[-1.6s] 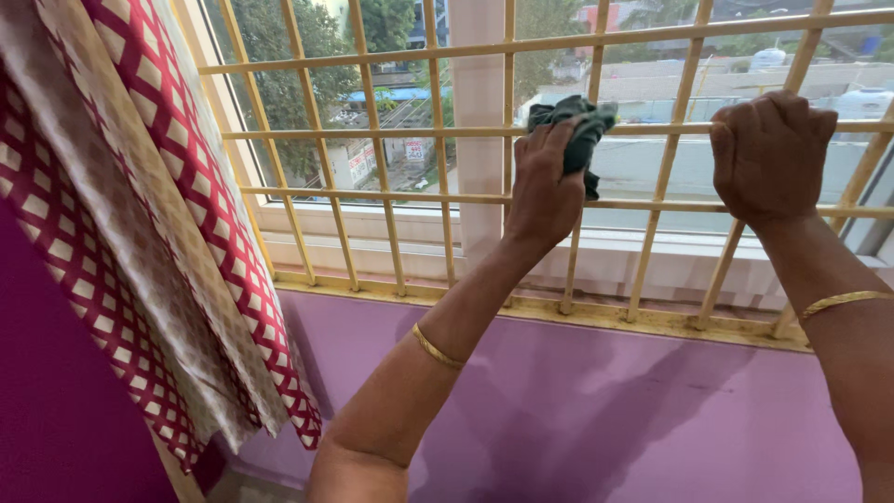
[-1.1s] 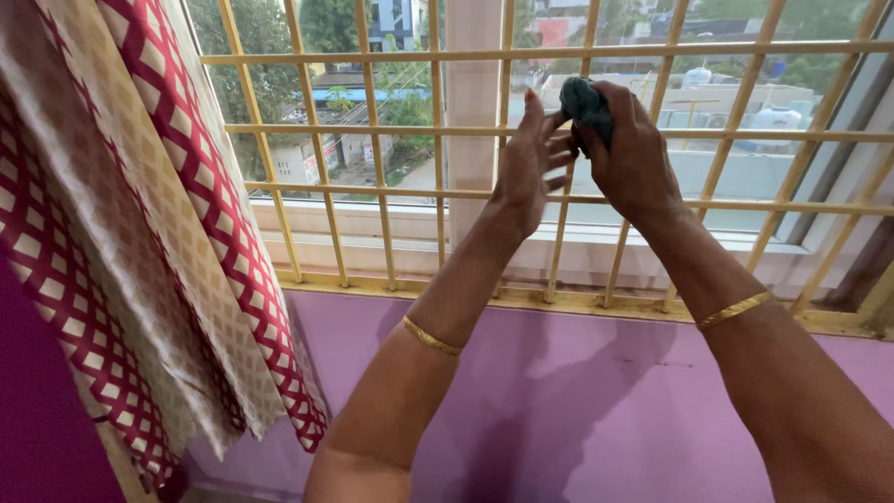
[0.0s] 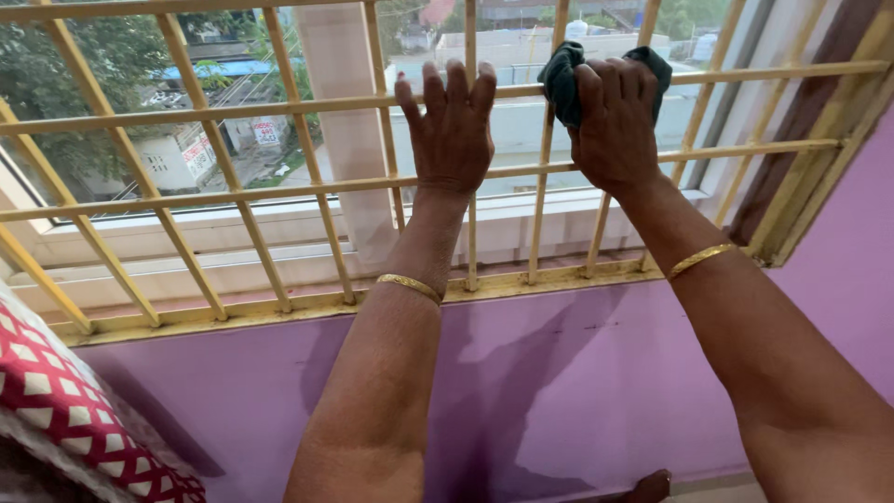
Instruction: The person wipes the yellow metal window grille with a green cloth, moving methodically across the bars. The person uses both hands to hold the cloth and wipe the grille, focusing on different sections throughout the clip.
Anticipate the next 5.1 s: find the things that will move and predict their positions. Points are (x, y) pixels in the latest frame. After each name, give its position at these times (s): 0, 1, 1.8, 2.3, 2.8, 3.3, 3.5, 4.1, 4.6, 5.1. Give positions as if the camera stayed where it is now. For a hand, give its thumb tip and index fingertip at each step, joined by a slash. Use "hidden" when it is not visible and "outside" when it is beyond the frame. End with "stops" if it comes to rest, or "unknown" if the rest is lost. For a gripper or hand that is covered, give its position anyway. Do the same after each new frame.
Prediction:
dark green cloth: (601, 73) (797, 60) (840, 59) (880, 57) (770, 2) outside outside (369, 75) (438, 3) (409, 9)
left hand: (474, 97)/(480, 61) (488, 112)/(472, 75) (484, 119)/(473, 85) (483, 122)/(474, 88) (481, 120)/(467, 81) (485, 122)/(470, 81) (490, 122)/(477, 82) (388, 75)/(369, 59) (460, 21)/outside (383, 20)/outside
right hand: (573, 104)/(581, 70) (803, 87)/(810, 53) (839, 87)/(848, 32) outside (786, 5)/outside (576, 15)/outside (539, 10)/outside (376, 82)/(368, 36) (524, 59)/(524, 70) (549, 83)/(548, 100)

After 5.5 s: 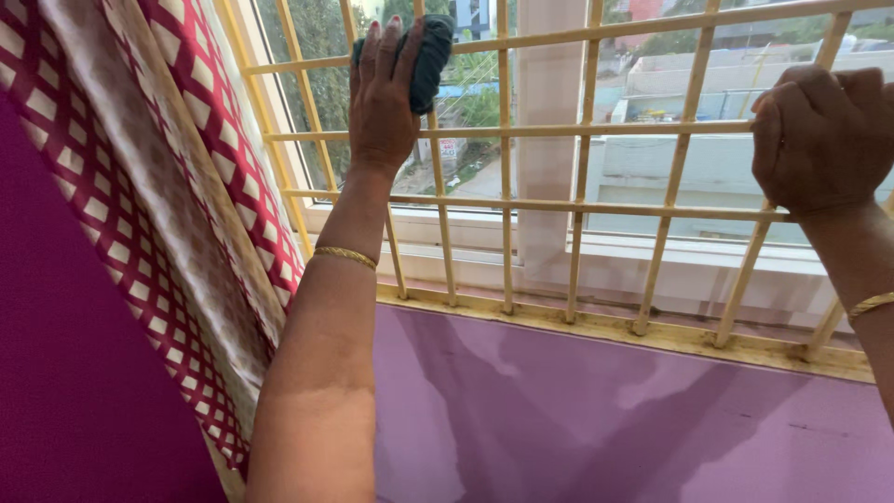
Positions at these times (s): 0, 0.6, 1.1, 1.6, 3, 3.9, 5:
dark green cloth: (419, 59) (437, 46) (347, 54) (436, 111) (592, 107) (747, 98) (783, 98)
left hand: (416, 80)/(410, 25) (451, 85)/(432, 25) (353, 92)/(335, 34) (427, 139)/(417, 107) (532, 82)/(539, 91) (740, 150)/(688, 78) (745, 159)/(728, 79)
right hand: (784, 120)/(784, 138) (768, 108)/(762, 130) (763, 105)/(756, 127) (759, 105)/(755, 126) (588, 141)/(567, 114) (764, 131)/(740, 90) (781, 120)/(783, 95)

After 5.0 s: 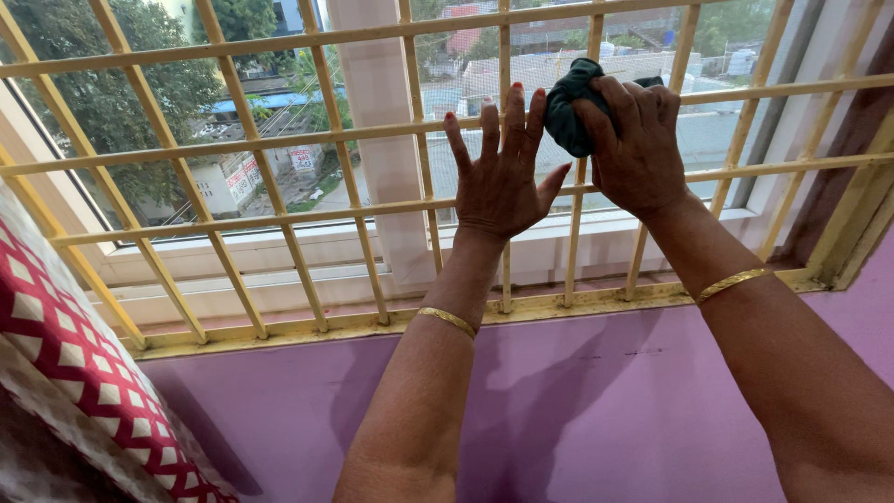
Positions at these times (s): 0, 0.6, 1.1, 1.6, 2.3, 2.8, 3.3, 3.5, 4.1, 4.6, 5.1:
dark green cloth: (584, 106) (643, 102) (707, 88) (749, 93) (794, 83) (873, 72) outside outside (867, 133) (815, 138) (776, 165)
left hand: (568, 162)/(538, 91) (568, 166)/(538, 95) (566, 167)/(538, 95) (560, 165)/(536, 94) (556, 162)/(534, 94) (560, 166)/(536, 96) (572, 170)/(543, 100) (578, 179)/(584, 122) (729, 209)/(788, 148) (716, 188)/(739, 146) (690, 205)/(725, 162)
right hand: (587, 125)/(584, 104) (652, 116)/(649, 98) (723, 114)/(712, 87) (767, 121)/(768, 90) (812, 112)/(813, 69) (866, 115)/(879, 74) (886, 102)/outside (885, 123)/outside (869, 178)/(874, 123) (801, 170)/(828, 115) (772, 200)/(777, 155)

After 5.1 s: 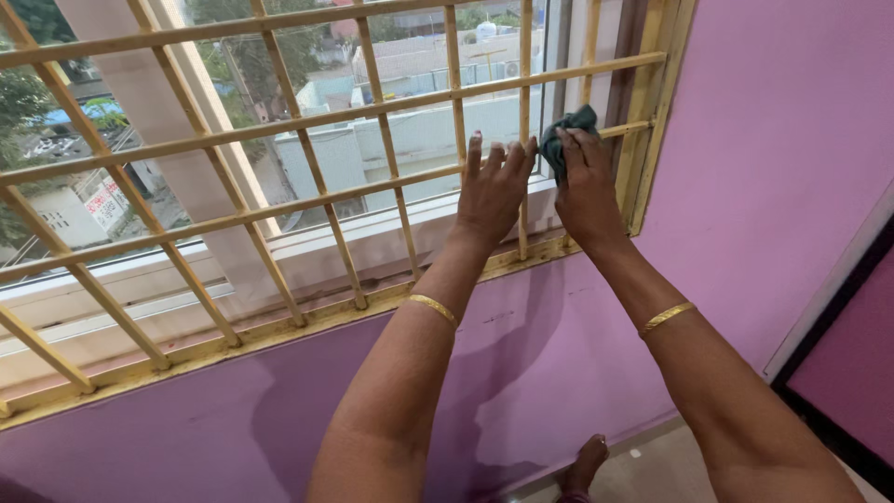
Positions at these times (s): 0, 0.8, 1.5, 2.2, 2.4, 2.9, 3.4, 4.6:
dark green cloth: (564, 138) (512, 143) (492, 160) (440, 175) (433, 170) (383, 170) (382, 167) (327, 187)
left hand: (506, 179)/(525, 138) (447, 196)/(468, 154) (439, 202)/(446, 154) (413, 211)/(409, 174) (424, 206)/(421, 171) (358, 201)/(371, 169) (367, 209)/(373, 186) (299, 220)/(301, 192)
right hand: (567, 168)/(563, 130) (501, 176)/(486, 144) (470, 199)/(459, 154) (448, 200)/(427, 162) (450, 205)/(429, 165) (402, 204)/(386, 168) (400, 197)/(388, 180) (349, 216)/(321, 186)

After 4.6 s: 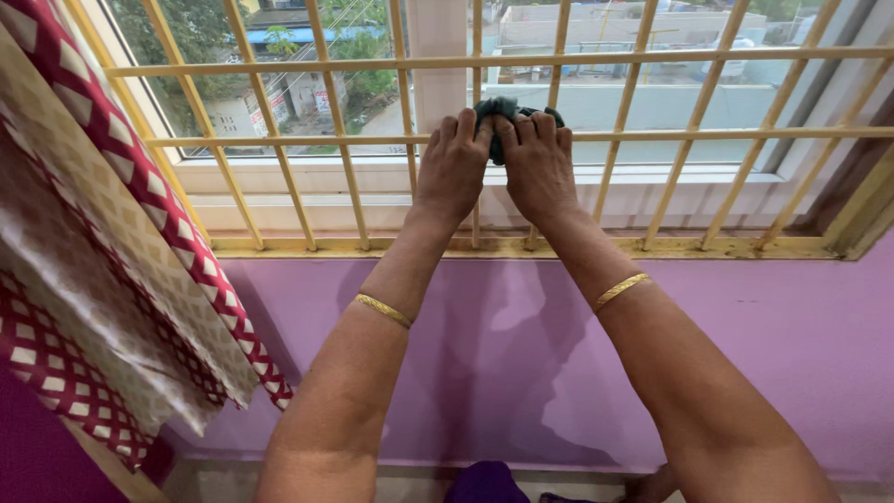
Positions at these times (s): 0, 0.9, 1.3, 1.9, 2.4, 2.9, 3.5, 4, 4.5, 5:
dark green cloth: (506, 122) (444, 126) (479, 86) (492, 60) (537, 46) (570, 32) (585, 50) (618, 41) outside (579, 5)
left hand: (472, 148)/(481, 122) (412, 164)/(423, 137) (436, 125)/(446, 81) (447, 88)/(455, 58) (481, 73)/(493, 32) (521, 57)/(530, 32) (545, 82)/(554, 65) (572, 76)/(591, 21) outside (542, 12)/outside
right hand: (516, 154)/(499, 120) (461, 155)/(441, 128) (489, 115)/(467, 86) (494, 87)/(469, 50) (531, 76)/(514, 33) (573, 57)/(565, 36) (593, 80)/(582, 61) (623, 81)/(610, 36) (614, 6)/outside (623, 19)/outside

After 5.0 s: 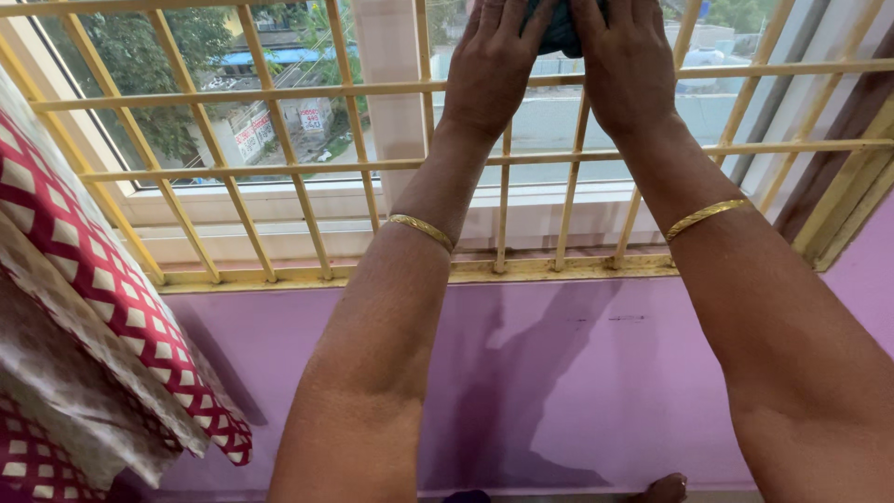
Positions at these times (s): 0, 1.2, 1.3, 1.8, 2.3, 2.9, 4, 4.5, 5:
dark green cloth: (559, 25) (570, 99) (571, 130) (567, 149) (553, 249) (539, 271) outside outside (470, 9)
left hand: (521, 33)/outside (530, 128)/(546, 104) (527, 152)/(541, 128) (524, 181)/(542, 153) (519, 265)/(515, 260) (526, 295)/(522, 275) (419, 20)/outside unknown
right hand: (604, 38)/outside (588, 141)/(577, 123) (589, 163)/(575, 144) (586, 179)/(574, 167) (573, 269)/(561, 251) (564, 288)/(552, 262) unknown

